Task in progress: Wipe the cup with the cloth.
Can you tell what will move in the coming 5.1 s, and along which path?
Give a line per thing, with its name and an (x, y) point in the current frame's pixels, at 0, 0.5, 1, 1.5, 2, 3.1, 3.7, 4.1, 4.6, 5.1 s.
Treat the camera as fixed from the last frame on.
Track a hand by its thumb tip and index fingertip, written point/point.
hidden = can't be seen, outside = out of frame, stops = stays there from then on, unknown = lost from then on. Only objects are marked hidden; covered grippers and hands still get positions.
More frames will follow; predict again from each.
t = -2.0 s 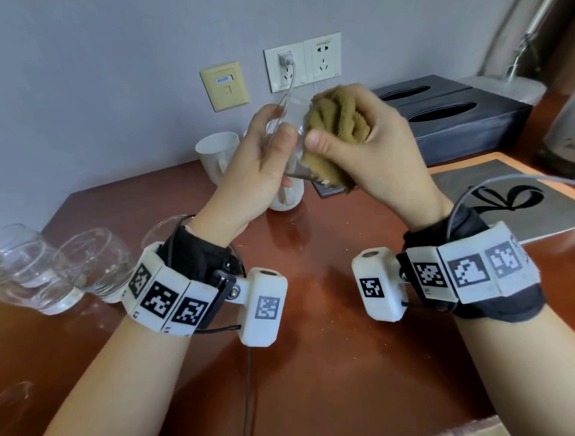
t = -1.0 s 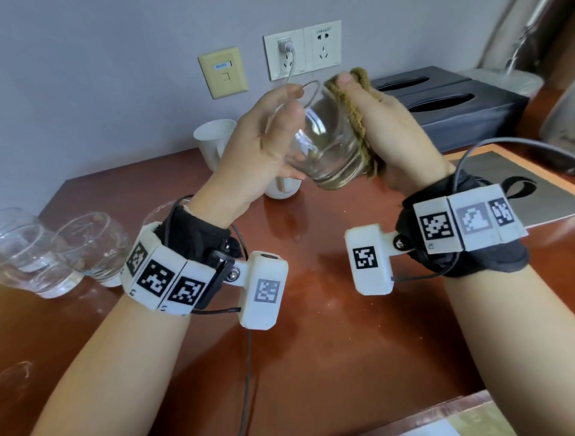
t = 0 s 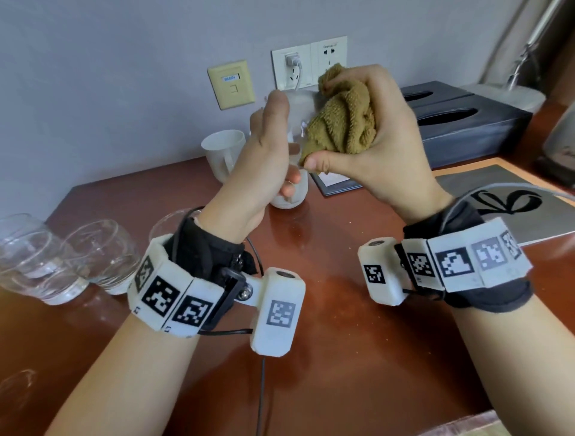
olive green cloth: (341, 117) (402, 94) (368, 113) (387, 112) (372, 123) (392, 114) (382, 131) (371, 151) (335, 164) (311, 158)
clear drinking glass: (301, 126) (339, 135) (306, 110) (328, 123) (311, 94) (332, 141) (337, 150) (244, 160) (227, 173) (229, 192)
left hand: (274, 92)/(293, 117) (321, 87)/(310, 95) (296, 127)/(294, 64) (343, 154)/(297, 48) (323, 147)/(268, 41) (348, 149)/(314, 98) (339, 173)/(342, 96) (263, 162)/(253, 108) (244, 178)/(239, 139) (236, 200)/(226, 172)
right hand: (296, 159)/(327, 92) (377, 84)/(372, 84) (328, 137)/(342, 86) (359, 105)/(344, 104) (360, 97)/(323, 92) (362, 108)/(345, 109) (351, 109)/(348, 123) (352, 122)/(349, 135) (318, 116)/(306, 147) (284, 134)/(298, 134)

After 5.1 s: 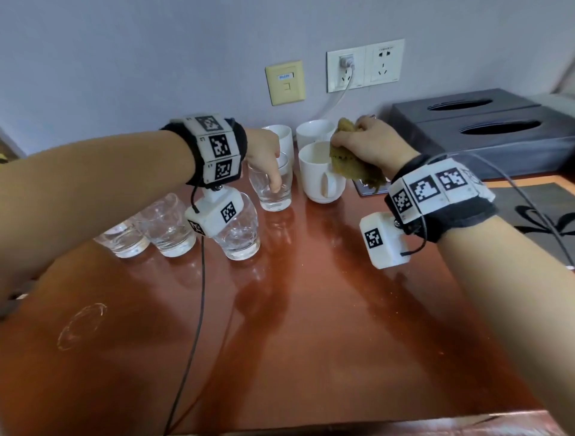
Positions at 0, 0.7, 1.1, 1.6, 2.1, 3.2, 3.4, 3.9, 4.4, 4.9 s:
olive green cloth: (352, 157) (353, 163) (344, 151) (295, 156) (305, 145) (337, 63) (280, 86) (326, 93) (338, 90) (340, 91)
clear drinking glass: (237, 230) (237, 230) (237, 230) (238, 224) (236, 178) (280, 82) (261, 86) (284, 87) (307, 108) (305, 108)
left hand: (278, 189)/(272, 163) (282, 189)/(276, 155) (266, 152)/(262, 138) (248, 228)/(241, 186) (233, 178)/(223, 161) (264, 113)/(239, 48) (271, 111)/(244, 54) (268, 93)/(262, 58) (277, 89)/(277, 83) (287, 102)/(281, 71)
right hand: (330, 133)/(343, 134) (328, 144)/(340, 143) (321, 130)/(334, 129) (272, 137)/(289, 134) (278, 122)/(289, 120) outside/(315, 33) (269, 62)/(268, 29) (300, 78)/(296, 58) (318, 60)/(314, 74) (308, 64)/(316, 82)

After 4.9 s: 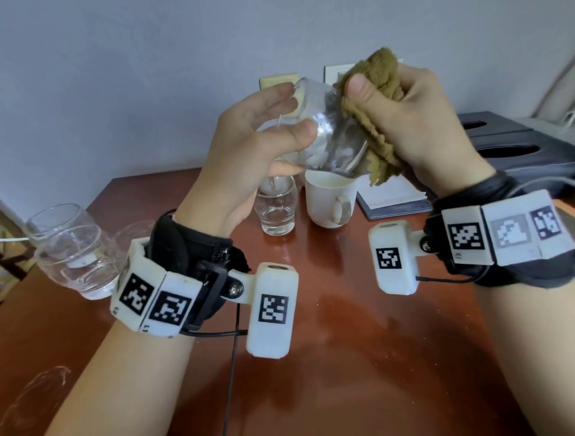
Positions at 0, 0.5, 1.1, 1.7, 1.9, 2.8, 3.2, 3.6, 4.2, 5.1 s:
olive green cloth: (376, 112) (368, 109) (364, 102) (369, 113) (371, 104) (366, 117) (375, 104) (380, 117) (349, 102) (360, 125)
clear drinking glass: (323, 128) (327, 133) (329, 134) (302, 88) (302, 80) (298, 99) (310, 104) (307, 96) (286, 101) (303, 114)
left hand: (318, 124)/(302, 86) (338, 143)/(312, 80) (347, 143)/(320, 75) (291, 88)/(271, 55) (288, 83)/(277, 38) (313, 67)/(292, 59) (343, 99)/(309, 54) (322, 86)/(282, 23) (297, 89)/(268, 55) (341, 133)/(295, 100)
right hand: (341, 79)/(345, 101) (334, 82)/(329, 94) (328, 85)/(332, 89) (324, 100)/(328, 68) (324, 109)/(340, 51) (332, 122)/(323, 81) (339, 60)/(341, 80) (348, 74)/(330, 86) (300, 99)/(327, 75) (342, 70)/(321, 93)

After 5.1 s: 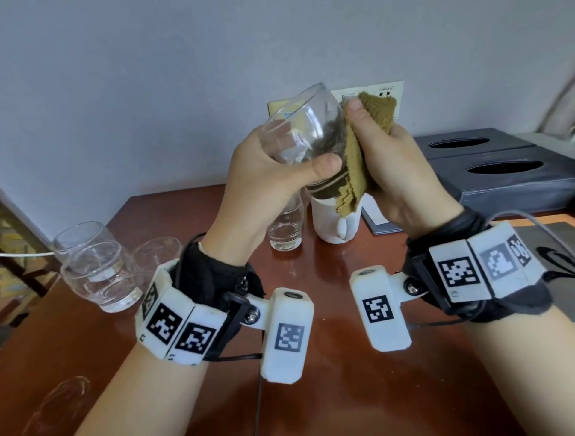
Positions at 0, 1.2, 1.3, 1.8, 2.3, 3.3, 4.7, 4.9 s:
olive green cloth: (359, 148) (378, 127) (370, 126) (375, 125) (325, 139) (328, 161) (300, 172) (277, 172)
clear drinking glass: (307, 139) (320, 142) (316, 154) (323, 160) (294, 149) (288, 160) (270, 144) (261, 156)
left hand: (341, 158)/(300, 127) (346, 141)/(330, 141) (335, 152)/(318, 142) (319, 127)/(312, 150) (273, 114)/(298, 132) (256, 132)/(306, 151) (264, 134)/(323, 141) (250, 135)/(313, 147)
right hand: (342, 101)/(324, 121) (352, 94)/(335, 120) (348, 89)/(329, 124) (354, 98)/(342, 125) (293, 138)/(311, 111) (311, 135)/(304, 137) (300, 136)/(286, 128) (283, 192)/(261, 148)

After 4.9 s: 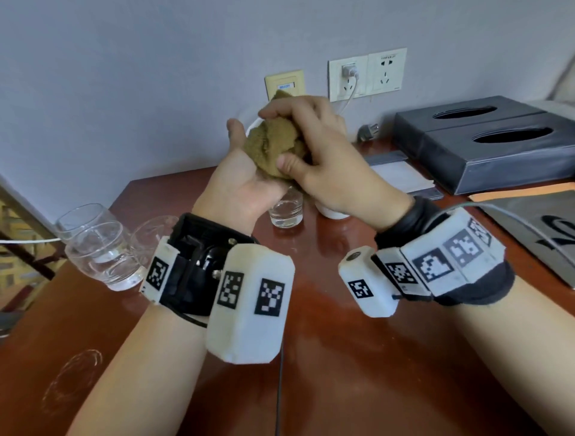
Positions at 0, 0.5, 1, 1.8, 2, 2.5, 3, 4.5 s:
olive green cloth: (273, 142) (340, 125) (337, 107) (308, 92) (330, 92) (319, 115) (317, 135) (336, 135)
clear drinking glass: (256, 126) (280, 135) (302, 127) (291, 132) (298, 123) (287, 131) (278, 123) (294, 145)
left hand: (244, 106)/(310, 114) (266, 108)/(302, 124) (273, 99)/(318, 130) (267, 91)/(316, 99) (264, 88)/(303, 104) (269, 96)/(316, 100) (258, 92)/(302, 113) (282, 111)/(318, 133)
right hand: (280, 163)/(256, 118) (346, 99)/(352, 76) (316, 81)/(322, 81) (294, 98)/(310, 37) (319, 72)/(317, 57) (305, 95)/(304, 61) (304, 101)/(301, 88) (325, 96)/(312, 106)

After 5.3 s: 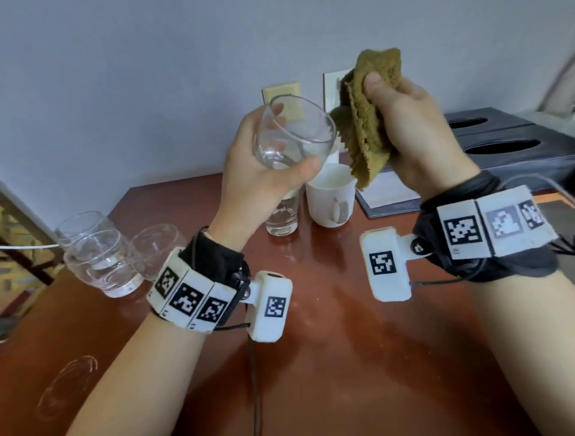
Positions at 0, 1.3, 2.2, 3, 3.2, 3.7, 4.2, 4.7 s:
olive green cloth: (370, 115) (344, 168) (303, 165) (302, 156) (286, 150) (264, 194) (277, 191) (324, 146)
clear drinking glass: (295, 144) (219, 182) (230, 179) (227, 179) stops
clear drinking glass: (155, 249) (155, 249) (155, 249) (155, 249) (155, 249) (151, 268) (175, 198) (270, 126)
left hand: (319, 159)/(285, 110) (240, 162)/(211, 162) (248, 169)/(218, 159) (233, 166)/(215, 168) (213, 145)/(201, 140) (169, 260)/(171, 223) (178, 171)/(170, 171) (248, 98)/(248, 110)
right hand: (362, 76)/(347, 87) (321, 158)/(317, 148) (278, 168)/(282, 167) (277, 152)/(280, 147) (268, 139)/(268, 134) (240, 181)/(237, 176) (253, 175)/(251, 171) (316, 103)/(295, 109)

